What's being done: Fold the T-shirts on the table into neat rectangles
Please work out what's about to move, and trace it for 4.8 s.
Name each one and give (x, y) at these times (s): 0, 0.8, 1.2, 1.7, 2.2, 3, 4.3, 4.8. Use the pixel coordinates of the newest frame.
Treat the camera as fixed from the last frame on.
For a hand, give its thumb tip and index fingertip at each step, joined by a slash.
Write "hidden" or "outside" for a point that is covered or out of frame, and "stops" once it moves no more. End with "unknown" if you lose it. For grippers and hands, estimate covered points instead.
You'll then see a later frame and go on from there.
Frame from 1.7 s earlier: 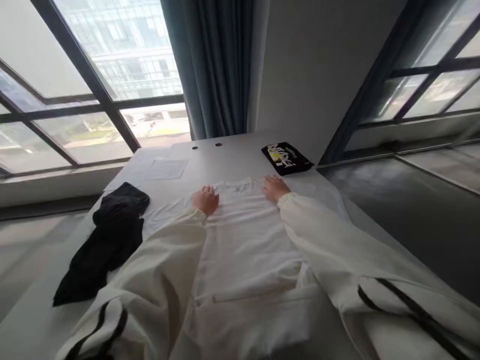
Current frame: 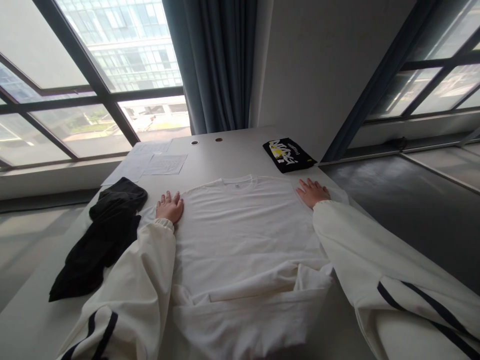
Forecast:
left hand: (181, 199)/(177, 193) (148, 219)/(138, 210) (153, 232)/(155, 225) (193, 215)/(196, 203) (201, 221)/(199, 210) (186, 196)/(184, 197) (201, 199)/(191, 193) (200, 196)/(191, 189)

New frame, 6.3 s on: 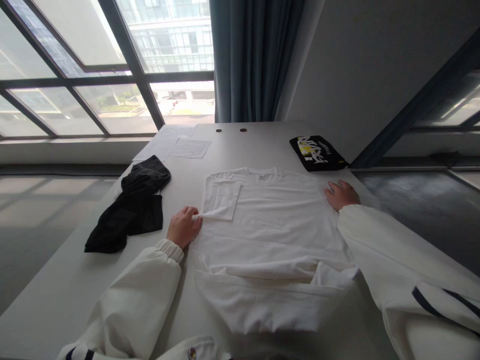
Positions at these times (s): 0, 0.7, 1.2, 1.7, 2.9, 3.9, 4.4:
left hand: (199, 218)/(198, 215) (201, 218)/(202, 217) (202, 218)/(203, 218) (198, 219)/(198, 219) (225, 239)/(218, 219) (230, 248)/(232, 229) (207, 247)/(205, 260)
right hand: (326, 189)/(329, 183) (208, 181)/(213, 178) (212, 178)/(211, 176) (209, 176)/(206, 177) (212, 181)/(210, 174) (234, 179)/(234, 170) (332, 200)/(332, 193)

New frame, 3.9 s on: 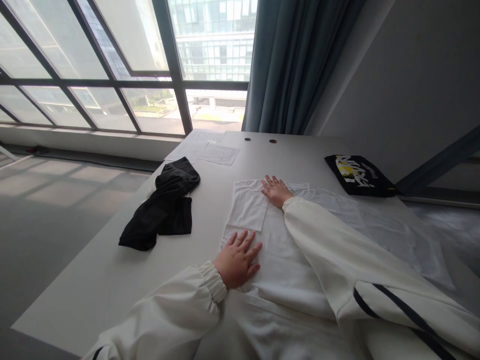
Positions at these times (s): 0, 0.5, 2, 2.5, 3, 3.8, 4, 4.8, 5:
white T-shirt: (289, 248) (299, 252) (285, 249) (285, 248) (284, 247) (289, 249) (287, 247) (287, 250) (297, 252)
left hand: (260, 266)/(261, 245) (241, 262)/(234, 275) (239, 250)/(232, 259) (239, 250)/(233, 259) (240, 249)/(233, 260) (239, 249)/(233, 259) (240, 249)/(233, 259) (307, 246)/(302, 247) (358, 246)/(361, 235)
right hand: (263, 190)/(262, 180) (376, 229)/(375, 221) (434, 249)/(437, 239) unknown

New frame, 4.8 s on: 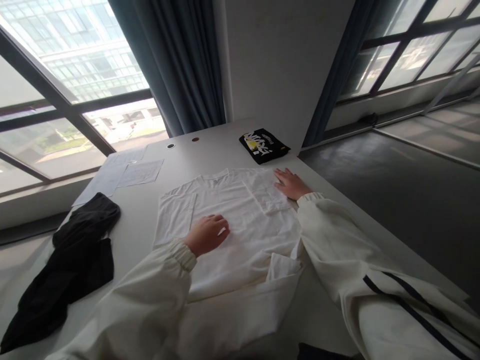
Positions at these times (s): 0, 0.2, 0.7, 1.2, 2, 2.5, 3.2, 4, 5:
white T-shirt: (234, 235) (237, 234) (230, 228) (231, 228) (224, 224) (229, 237) (220, 232) (215, 222) (199, 219)
left hand: (228, 229)/(228, 231) (267, 207)/(269, 197) (272, 213)/(273, 201) (269, 207)/(272, 201) (269, 209)/(268, 197) (182, 200)/(179, 194) (162, 205)/(156, 200) (161, 196)/(156, 191) (175, 286)/(181, 266)
right hand: (275, 183)/(273, 172) (273, 180)/(269, 171) (267, 181)/(262, 172) (275, 183)/(274, 169) (288, 211)/(281, 200) (292, 204)/(282, 199) (265, 199)/(259, 189) (259, 190)/(256, 180) (253, 247)/(245, 233)

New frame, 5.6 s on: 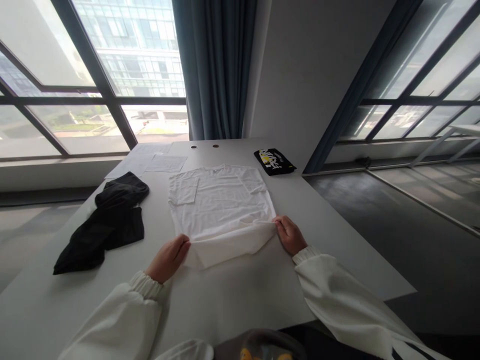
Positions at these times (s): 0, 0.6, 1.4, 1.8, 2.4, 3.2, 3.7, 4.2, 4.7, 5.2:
white T-shirt: (223, 208) (222, 216) (223, 217) (223, 221) stops
left hand: (189, 243)/(187, 249) (178, 261)/(164, 278) (171, 291)/(181, 285) (154, 301)/(157, 288) (215, 236)/(216, 226) (194, 227)/(189, 216) unknown
right hand: (276, 222)/(273, 225) (295, 229)/(291, 232) (274, 263)/(266, 255) (298, 272)/(287, 267) (241, 239)/(236, 223) (264, 216)/(266, 205) (265, 218)/(264, 207) (264, 216)/(264, 205) (263, 216)/(263, 205) (251, 263)/(244, 242)

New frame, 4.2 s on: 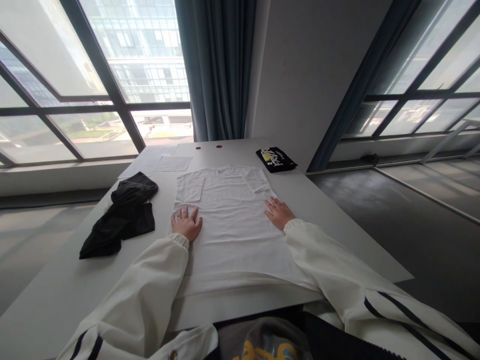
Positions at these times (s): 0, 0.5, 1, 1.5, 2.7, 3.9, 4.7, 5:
right hand: (266, 211)/(266, 201) (266, 211)/(265, 201) (254, 253)/(247, 235) (262, 307)/(239, 276) (252, 265)/(246, 246) (243, 221)/(244, 209) (248, 205)/(255, 193) (256, 199)/(264, 191)

